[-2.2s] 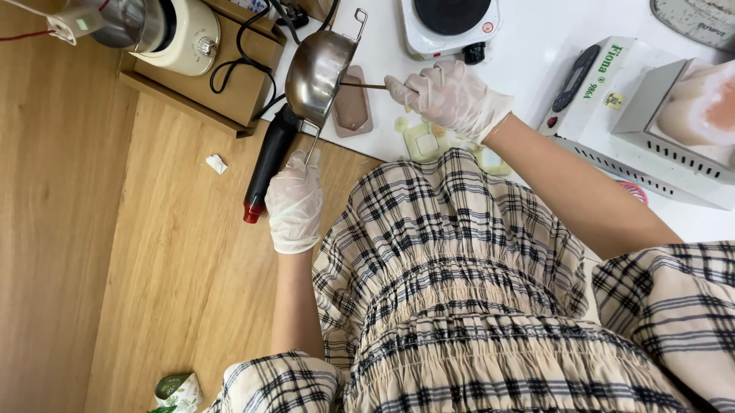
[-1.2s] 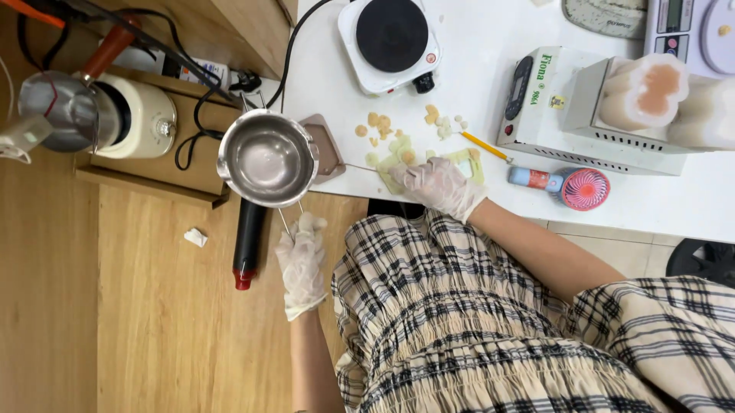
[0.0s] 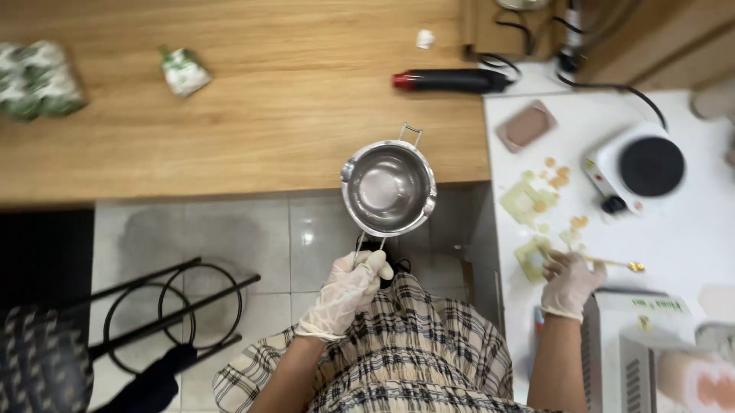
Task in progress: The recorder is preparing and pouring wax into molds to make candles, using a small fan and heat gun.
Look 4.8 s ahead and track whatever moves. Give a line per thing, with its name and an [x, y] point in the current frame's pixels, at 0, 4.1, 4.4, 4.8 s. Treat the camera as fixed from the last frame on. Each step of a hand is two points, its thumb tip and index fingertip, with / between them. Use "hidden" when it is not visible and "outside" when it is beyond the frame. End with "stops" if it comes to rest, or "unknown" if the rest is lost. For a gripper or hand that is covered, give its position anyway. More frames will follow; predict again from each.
steel melting pot: [388, 188] hidden hidden outside

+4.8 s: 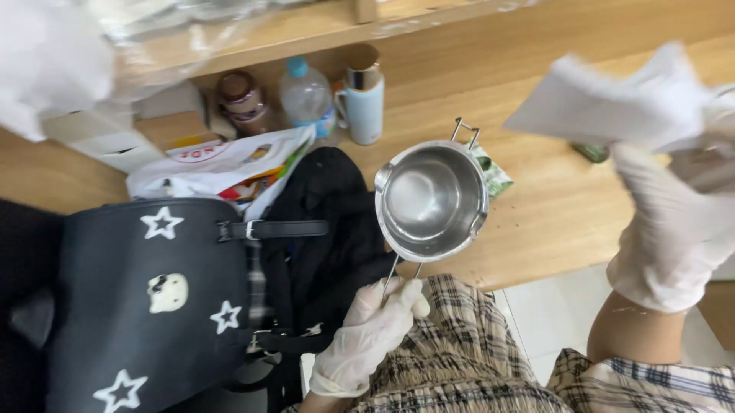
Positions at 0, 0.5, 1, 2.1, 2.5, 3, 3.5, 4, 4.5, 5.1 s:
steel melting pot: [432, 201] outside outside outside outside outside outside outside outside outside
white tissue: [614, 101] outside outside outside outside outside hidden outside outside hidden
left hand: [420, 283]/[425, 307] [709, 169]/[716, 175] outside outside outside outside outside outside outside outside
right hand: [692, 150]/[696, 117] outside outside outside outside outside unknown

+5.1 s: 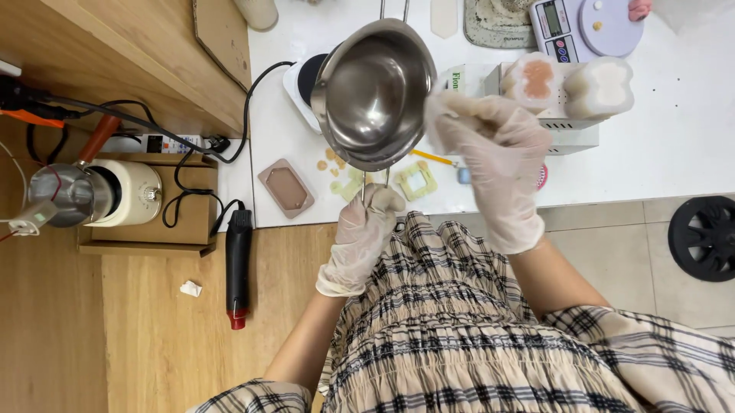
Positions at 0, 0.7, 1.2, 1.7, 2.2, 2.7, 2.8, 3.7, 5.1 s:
steel melting pot: [374, 95] [399, 120] [398, 133] [416, 133] [391, 115] [400, 105] [404, 111] [330, 75] [322, 65]
white tissue: [439, 117] [382, 156] [397, 112] [416, 141] [387, 142] [399, 144] [412, 149] [501, 198] [380, 53]
left hand: [389, 205]/[399, 208] [391, 212]/[397, 234] [382, 227]/[391, 229] [392, 220]/[403, 224] [377, 229]/[376, 217] [367, 213]/[371, 198] [370, 208]/[384, 209] [346, 122]/[359, 143] [374, 206]/[339, 180]
right hand: [447, 116]/[455, 96] [395, 166]/[370, 163] [407, 124]/[401, 107] [407, 155]/[402, 148] [377, 161]/[371, 151] [401, 151]/[395, 153] [404, 169]/[388, 163] [515, 204]/[515, 181] [379, 197]/[379, 177]

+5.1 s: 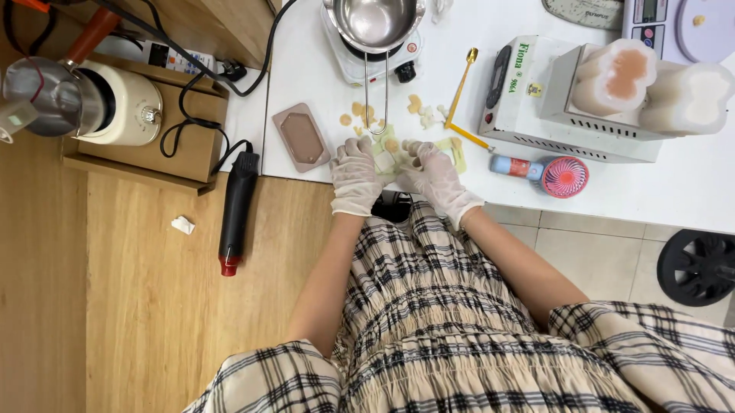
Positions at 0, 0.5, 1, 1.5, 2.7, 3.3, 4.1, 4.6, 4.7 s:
pale green wax frame: [388, 154] [388, 151] [417, 165] [377, 74] outside outside hidden hidden hidden
pale green wax frame: [451, 155] [451, 155] [451, 155] [451, 155] [436, 147] outside [383, 3] stops
left hand: [396, 178]/[362, 141] [401, 172]/[376, 146] [397, 153]/[399, 149] [372, 49]/[370, 57] [435, 156]/[415, 133] outside/[378, 15] [373, 149]/[347, 125] [381, 122]/[372, 117] [394, 126]/[382, 111]
right hand: [403, 169]/[408, 146] [395, 153]/[399, 138] [418, 151]/[420, 130] [498, 139]/[501, 126] [452, 142]/[465, 137] [508, 173]/[502, 165] [446, 192]/[451, 177] [453, 203]/[461, 186] [453, 205]/[461, 189]

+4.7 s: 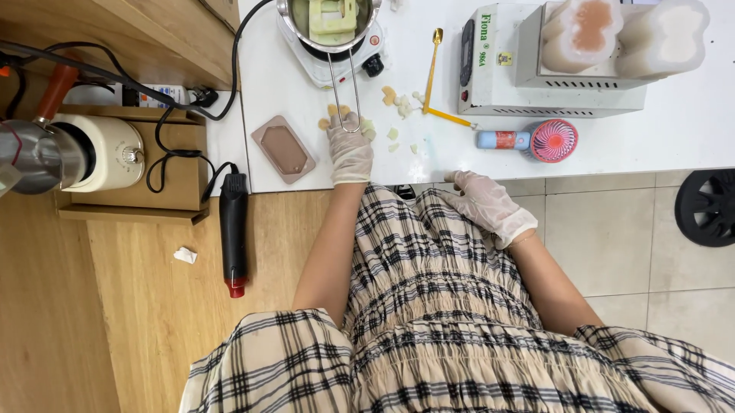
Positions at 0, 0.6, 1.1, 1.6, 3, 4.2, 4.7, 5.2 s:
steel melting pot: [328, 14] [328, 14] [328, 14] [328, 14] [328, 14] [340, 5] [342, 12] [351, 19]
long gold spoon: [432, 70] [432, 70] [432, 70] [432, 70] [432, 70] hidden outside [355, 21]
small green wax scraps: [366, 130] [367, 128] [381, 164] hidden hidden hidden hidden hidden
left hand: [371, 128]/[356, 116] [362, 126]/[362, 117] [379, 157]/[369, 152] outside [406, 112]/[401, 101] [365, 86]/[363, 92] [356, 91]/[374, 95] [357, 96]/[373, 95]
right hand: [442, 196]/[449, 178] [441, 197]/[448, 178] [443, 197]/[448, 178] [448, 200]/[452, 180] outside [418, 3]/outside outside [364, 16]/[375, 17]

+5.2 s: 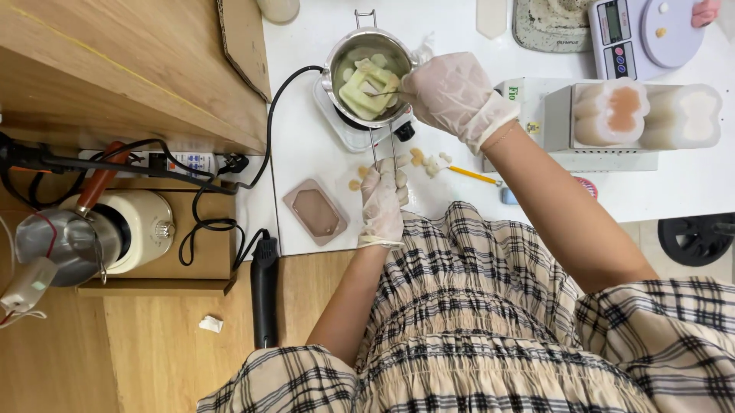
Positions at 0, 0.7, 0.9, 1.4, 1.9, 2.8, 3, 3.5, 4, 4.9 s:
long gold spoon: [390, 93] [445, 87] [442, 95] [420, 95] [441, 91] [456, 82] stops
pink and blue handheld fan: [573, 190] [573, 190] [573, 190] [573, 190] [573, 190] [573, 190] [600, 196] [673, 231] outside outside
left hand: [389, 161]/[404, 160] [390, 166]/[383, 164] [392, 182]/[359, 175] [428, 239]/[374, 224] [435, 238]/[397, 219] [563, 211]/[550, 197] [570, 210]/[574, 196] [639, 265]/[620, 239] [567, 256]/[564, 256] [651, 172]/[611, 73]
right hand: [404, 93]/[414, 93] [460, 99]/[456, 92] [464, 109]/[448, 102] [438, 113]/[424, 97] [459, 93]/[450, 72] [610, 236]/[607, 225] [612, 261]/[599, 260] [663, 242]/[632, 229] outside outside

